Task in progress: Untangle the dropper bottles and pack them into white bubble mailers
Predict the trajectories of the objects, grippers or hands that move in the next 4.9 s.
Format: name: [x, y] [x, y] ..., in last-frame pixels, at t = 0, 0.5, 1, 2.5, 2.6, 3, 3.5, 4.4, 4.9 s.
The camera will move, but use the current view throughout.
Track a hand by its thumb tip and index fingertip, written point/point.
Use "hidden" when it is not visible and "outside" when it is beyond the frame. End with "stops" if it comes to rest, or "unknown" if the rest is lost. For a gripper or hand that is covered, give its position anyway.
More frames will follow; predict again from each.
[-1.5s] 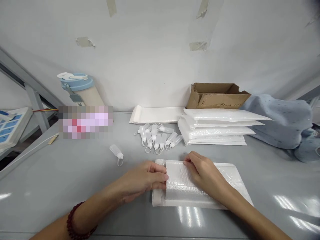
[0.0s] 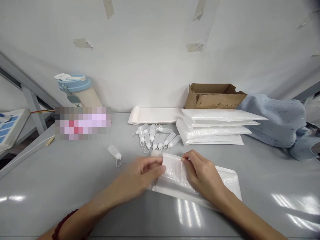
white bubble mailer: [195, 181] [198, 180] [202, 182] [230, 164] [222, 161] stops
white bubble mailer: [156, 115] [156, 115] [156, 115] [156, 115] [156, 115] [156, 115] [162, 114] [204, 188] [198, 180]
left hand: [166, 165]/[166, 171] [159, 168]/[158, 170] [153, 174]/[163, 176] [186, 158]/[186, 162] [183, 151]/[184, 155] [158, 123]/[155, 122] [153, 117]/[155, 116] [158, 183]/[163, 174] [146, 153]/[144, 146]
right hand: [186, 159]/[183, 163] [172, 178]/[169, 181] [174, 189]/[164, 171] [191, 164]/[180, 164] [191, 165]/[181, 166] [190, 165]/[182, 169] [190, 164]/[183, 168] [209, 144]/[189, 148] unknown

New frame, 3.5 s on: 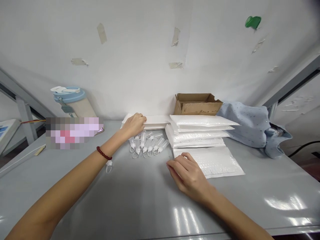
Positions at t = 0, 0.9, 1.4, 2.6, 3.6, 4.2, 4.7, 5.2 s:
white bubble mailer: [151, 121] [179, 183] [178, 178] [167, 188] [164, 178] [164, 179] [165, 182] [159, 189]
small translucent dropper bottle: [109, 163] [109, 163] [109, 163] [109, 163] [104, 159] [126, 155] hidden hidden
left hand: [143, 124]/[146, 123] [144, 185]/[148, 176] [135, 157]/[134, 152] [139, 182]/[148, 175] [110, 157]/[111, 155] [127, 157]/[131, 151] [132, 154]/[136, 153] [124, 152]/[136, 141]
right hand: [173, 165]/[167, 169] [187, 146]/[174, 150] unknown

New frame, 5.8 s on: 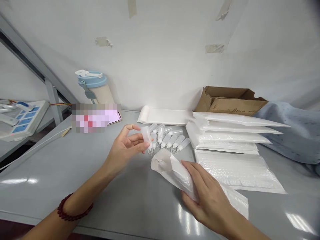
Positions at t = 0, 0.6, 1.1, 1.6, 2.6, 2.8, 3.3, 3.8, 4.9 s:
white bubble mailer: [198, 185] [200, 184] [201, 185] [201, 187] [200, 189] [201, 188] [201, 187] [202, 188] [204, 193]
small translucent dropper bottle: [146, 137] [158, 154] hidden hidden hidden hidden hidden hidden hidden
small translucent dropper bottle: [154, 140] [154, 140] [154, 140] [154, 140] [141, 143] [144, 143] [156, 158] hidden hidden
left hand: [148, 142]/[142, 131] [157, 154]/[163, 145] [160, 156]/[159, 155] [160, 159]/[167, 168] [144, 144]/[142, 143] [146, 140]/[143, 136] [158, 160]/[156, 154] [159, 160]/[166, 158] unknown
right hand: [188, 188]/[181, 163] [189, 184]/[183, 161] [188, 184]/[183, 161] [188, 187]/[181, 165] [187, 187]/[181, 164] [187, 186]/[181, 163] [187, 185]/[181, 162] [187, 186]/[180, 164] [179, 187]/[177, 165]

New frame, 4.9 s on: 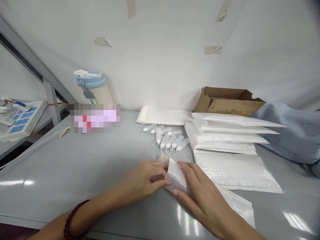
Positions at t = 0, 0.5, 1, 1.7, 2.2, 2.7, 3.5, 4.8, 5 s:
white bubble mailer: [202, 193] [192, 206] [184, 202] [184, 201] [179, 204] [175, 205] [176, 207] [177, 216] [177, 215]
right hand: [178, 188]/[176, 165] [190, 172]/[190, 183] [188, 173]/[187, 182] [185, 171]/[187, 181] [182, 171]/[175, 171] [179, 176]/[175, 170] [178, 178]/[176, 179] [187, 188]/[183, 188] [187, 187]/[182, 187]

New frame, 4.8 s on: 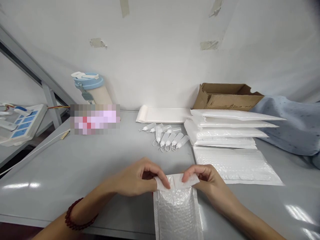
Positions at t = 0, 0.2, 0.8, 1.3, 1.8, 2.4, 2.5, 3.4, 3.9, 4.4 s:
white bubble mailer: [178, 210] [177, 209] [177, 207] [177, 212] [259, 174] [238, 158] [235, 157] stops
white bubble mailer: [163, 115] [163, 115] [163, 115] [163, 115] [163, 115] [163, 115] [163, 115] [166, 114] [152, 109] [188, 189]
left hand: [159, 186]/[169, 193] [158, 186]/[169, 190] [159, 175]/[173, 174] [180, 176]/[181, 180] [208, 155]/[200, 156] [206, 154]/[202, 159] [200, 152]/[199, 155] [158, 119]/[159, 121] [141, 107]/[143, 110] [144, 174]/[153, 185]
right hand: [187, 183]/[183, 184] [187, 182]/[182, 182] [183, 171]/[182, 175] [183, 170]/[183, 174] [180, 177]/[173, 181] [181, 236]/[172, 219] [181, 230]/[174, 216] [182, 205]/[177, 198] [183, 200]/[178, 195] [194, 150]/[181, 172]

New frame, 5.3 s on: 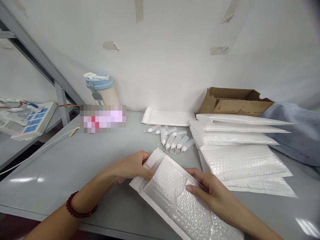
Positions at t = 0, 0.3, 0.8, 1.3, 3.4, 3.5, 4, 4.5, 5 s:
white bubble mailer: [184, 200] [194, 204] [198, 203] [197, 199] [204, 199] [203, 199] [205, 199] [207, 196] [208, 195]
small translucent dropper bottle: [170, 141] [170, 141] [170, 141] [170, 141] [170, 141] [170, 141] [170, 141] [160, 143] [157, 157]
left hand: [154, 179]/[160, 175] [162, 179]/[169, 175] [169, 186]/[164, 186] [163, 156]/[159, 159] unknown
right hand: [187, 184]/[177, 172] [179, 211]/[179, 163] [184, 211]/[178, 166] [190, 205]/[182, 167] [188, 203]/[178, 171] [189, 203]/[178, 172] [190, 204]/[178, 173] [189, 197]/[181, 167] [189, 193]/[183, 165]

